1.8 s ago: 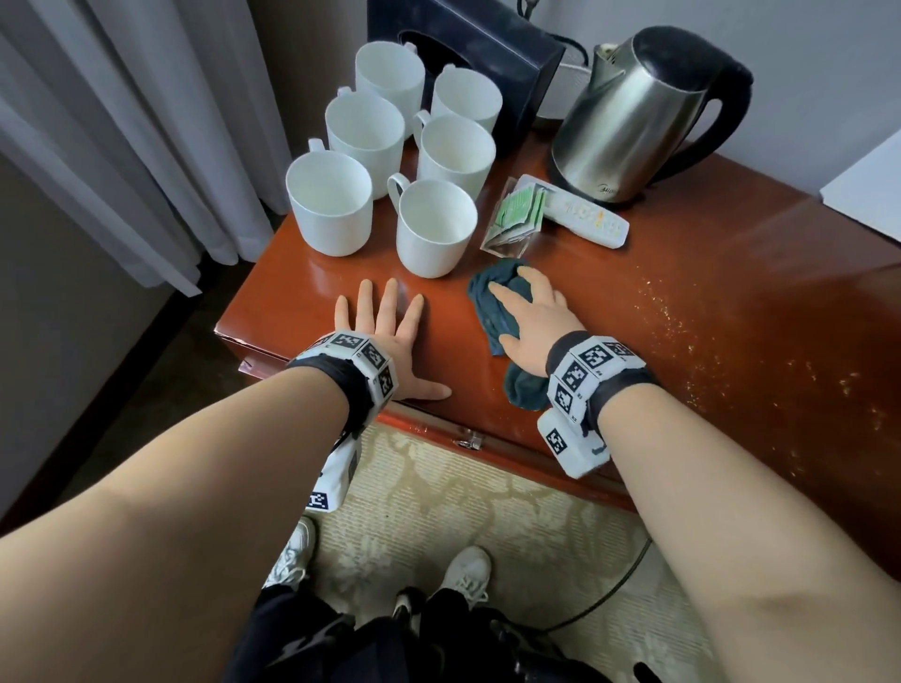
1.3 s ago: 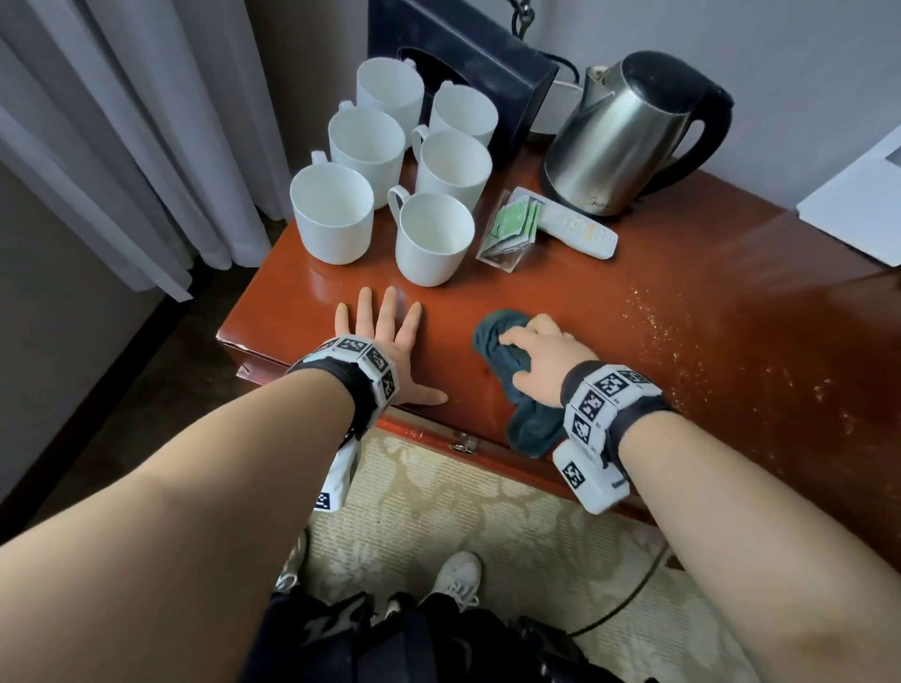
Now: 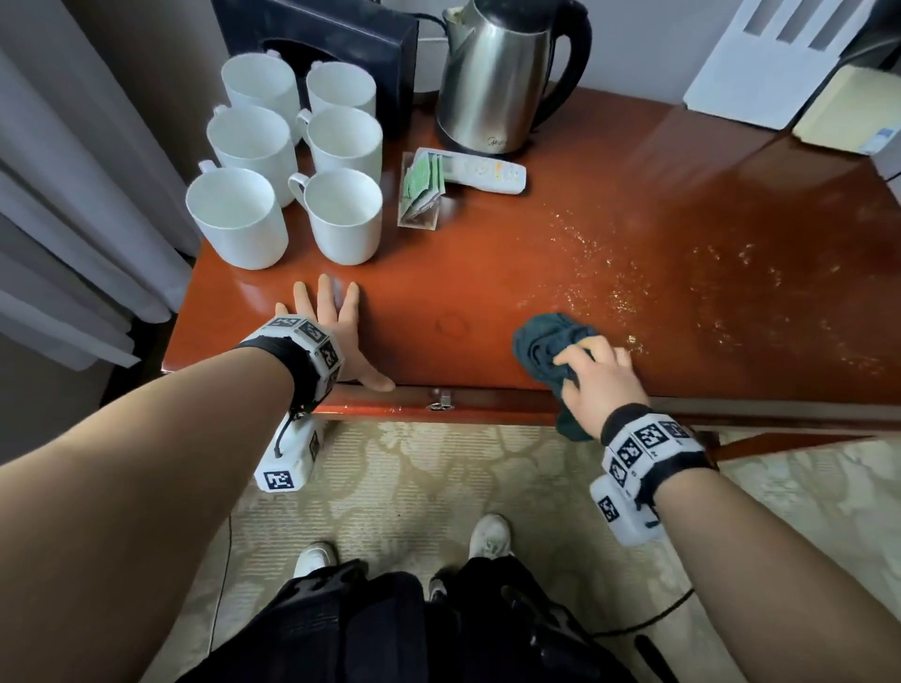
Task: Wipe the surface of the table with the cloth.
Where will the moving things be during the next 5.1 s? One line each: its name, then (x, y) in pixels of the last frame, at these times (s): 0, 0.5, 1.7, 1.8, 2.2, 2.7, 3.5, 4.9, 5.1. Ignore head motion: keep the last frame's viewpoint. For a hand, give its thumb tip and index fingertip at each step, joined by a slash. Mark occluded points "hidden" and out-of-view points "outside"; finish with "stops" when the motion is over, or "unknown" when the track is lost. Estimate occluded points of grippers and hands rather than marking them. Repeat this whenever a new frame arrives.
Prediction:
dark teal cloth: (550, 358) (538, 261) (609, 305) (659, 368) (610, 306) (595, 236) (623, 197) (566, 251) (593, 291)
left hand: (392, 391)/(351, 284) (478, 342)/(424, 284) (497, 326)/(453, 287) (497, 326)/(454, 287) (523, 319)/(477, 269) (541, 322)/(485, 247) stops
right hand: (567, 380)/(554, 362) (546, 261)/(539, 221) (605, 350)/(574, 329) (653, 391)/(610, 360) (617, 292)/(606, 243) (606, 223)/(592, 192) (640, 169)/(626, 154) (574, 261)/(558, 230) (601, 308)/(585, 274)

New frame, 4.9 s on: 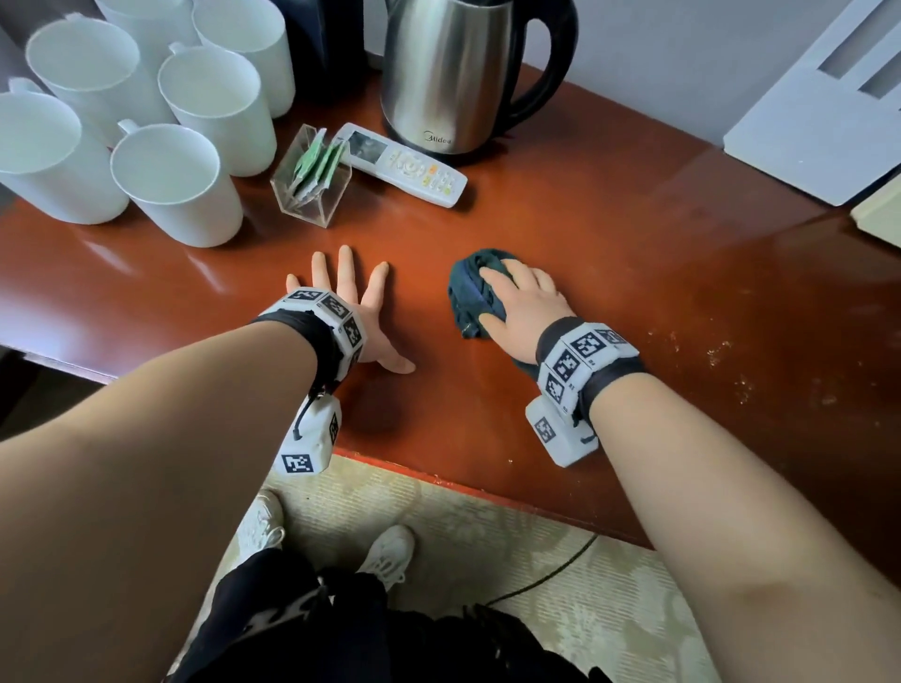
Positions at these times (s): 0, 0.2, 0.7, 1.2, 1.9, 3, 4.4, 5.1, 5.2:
dark teal cloth: (480, 293) (492, 352) (605, 461) (623, 513) (564, 413) (605, 405) (741, 458) (587, 332) (582, 300)
left hand: (415, 371)/(381, 262) (415, 372)/(383, 262) (403, 407)/(408, 314) (483, 423)/(474, 352) (507, 431)/(487, 357) (509, 432)/(486, 359) (512, 431)/(488, 358) (532, 379)/(515, 285) (535, 377)/(519, 274)
right hand: (481, 309)/(482, 265) (491, 377)/(492, 328) (608, 484)/(620, 428) (635, 551)/(621, 529) (575, 457)/(572, 404) (581, 440)/(580, 393) (770, 439)/(747, 427) (634, 332)/(616, 285) (602, 313)/(593, 265)

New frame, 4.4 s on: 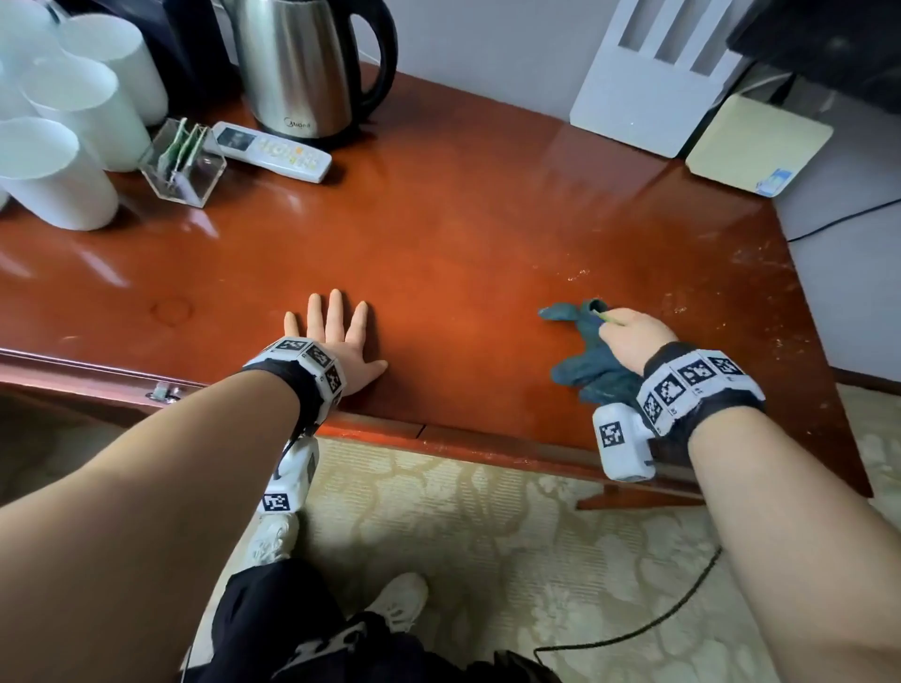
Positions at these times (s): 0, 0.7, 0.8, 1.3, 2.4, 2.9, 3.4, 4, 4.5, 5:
dark teal cloth: (591, 355) (447, 269) (439, 243) (609, 291) (645, 307) (558, 279) (772, 359) (631, 333) (759, 406) (711, 407)
left hand: (387, 360)/(361, 302) (403, 314)/(382, 239) (408, 314)/(387, 231) (447, 296)/(423, 217) (476, 305)/(445, 225) (479, 302)/(452, 228) (582, 372)/(557, 302) (549, 378)/(523, 330) (553, 377)/(525, 331) (600, 393)/(567, 337)
right hand: (604, 330)/(595, 329) (483, 260)/(466, 226) (456, 250)/(445, 213) (617, 292)/(618, 285) (635, 281)/(638, 249) (551, 319)/(548, 291) (794, 365)/(778, 340) (617, 382)/(607, 343) (763, 390)/(758, 367) (713, 421)/(695, 395)

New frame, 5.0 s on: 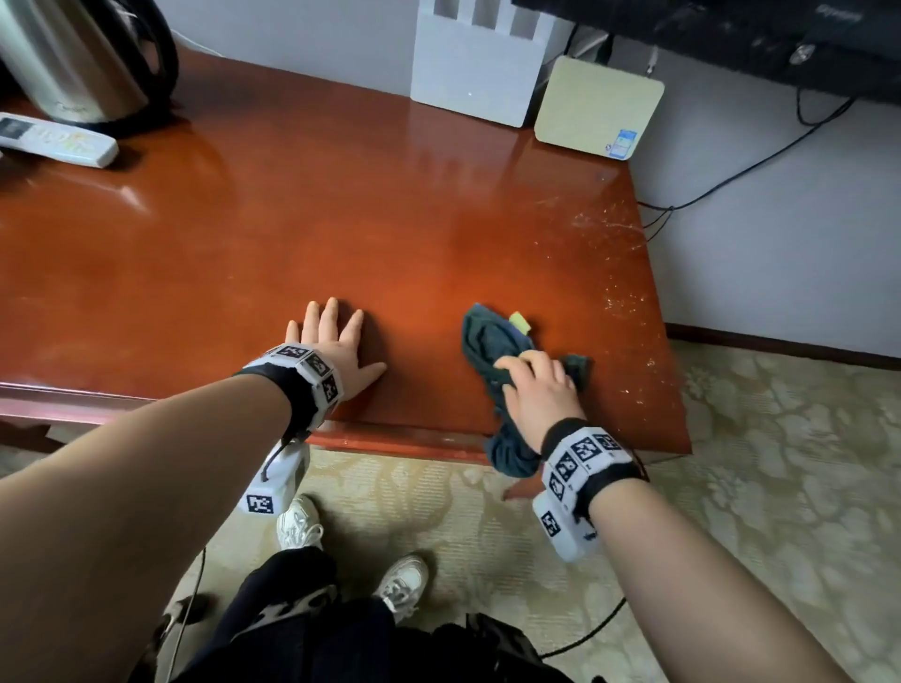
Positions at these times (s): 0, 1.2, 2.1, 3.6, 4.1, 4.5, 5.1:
dark teal cloth: (507, 369) (520, 317) (495, 267) (514, 186) (620, 208) (574, 180) (539, 207)
left hand: (384, 362)/(357, 307) (467, 342)/(474, 264) (487, 311)/(452, 230) (491, 278)/(465, 203) (493, 277)/(467, 202) (494, 276)/(467, 203) (497, 267)/(468, 202)
right hand: (505, 383)/(495, 358) (509, 358)/(508, 306) (519, 284)/(494, 253) (520, 202)/(515, 178) (629, 226)/(629, 213) (611, 166)/(600, 160) (549, 210)/(542, 199)

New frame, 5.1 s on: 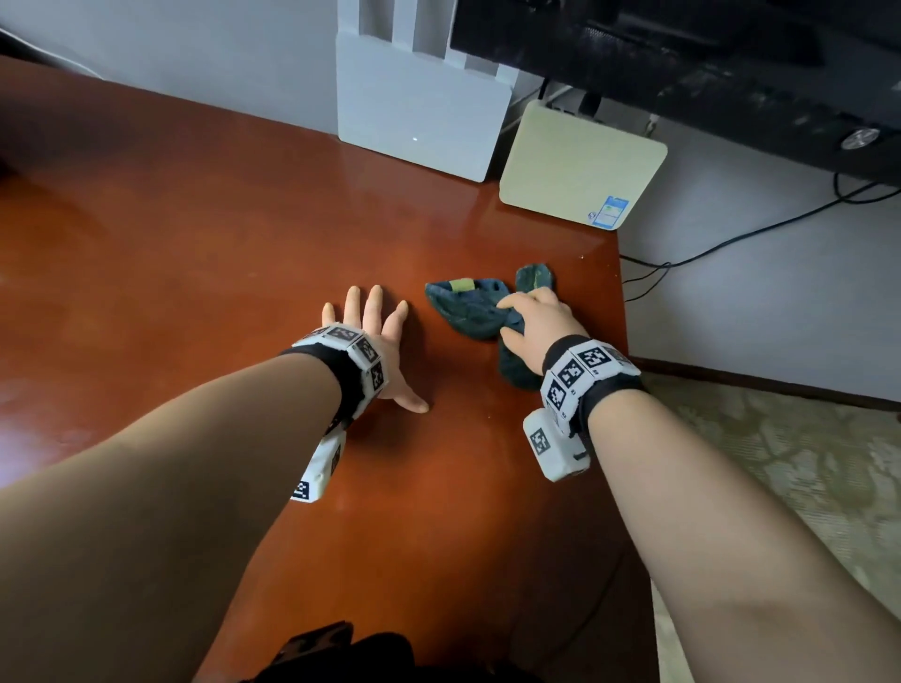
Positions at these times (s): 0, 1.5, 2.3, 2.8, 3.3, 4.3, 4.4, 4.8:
dark teal cloth: (493, 313) (504, 291) (504, 278) (620, 345) (348, 380) (447, 472) (459, 466) (525, 520)
left hand: (430, 402)/(401, 300) (463, 345)/(423, 249) (461, 345)/(423, 250) (461, 347)/(424, 250) (304, 452)/(311, 326) (329, 499)/(335, 368) (312, 511)/(326, 380) (349, 561)/(375, 437)
right hand: (505, 322)/(499, 299) (492, 311)/(500, 264) (507, 312)/(508, 267) (626, 370)/(633, 337) (344, 419)/(328, 351) (446, 481)/(453, 402) (403, 485)/(423, 405) (479, 539)/(486, 479)

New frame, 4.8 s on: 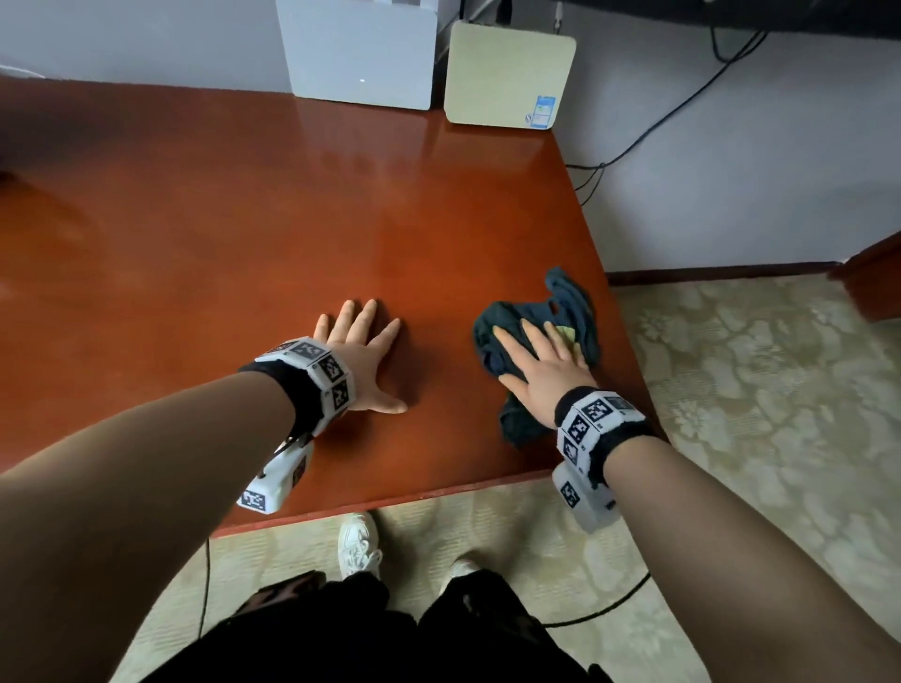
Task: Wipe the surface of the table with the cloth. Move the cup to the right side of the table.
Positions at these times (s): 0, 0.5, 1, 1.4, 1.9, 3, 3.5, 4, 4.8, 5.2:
dark teal cloth: (535, 346) (606, 358) (503, 417) (618, 404) (395, 368) outside outside outside outside outside
left hand: (405, 409)/(398, 316) (420, 452)/(420, 377) (398, 508)/(368, 436) (362, 546)/(346, 469) (118, 552)/(58, 470) outside outside outside outside outside
right hand: (503, 371)/(496, 329) (613, 356)/(621, 311) (510, 451)/(499, 401) (651, 419)/(653, 383) (391, 384)/(400, 345) outside outside outside outside outside

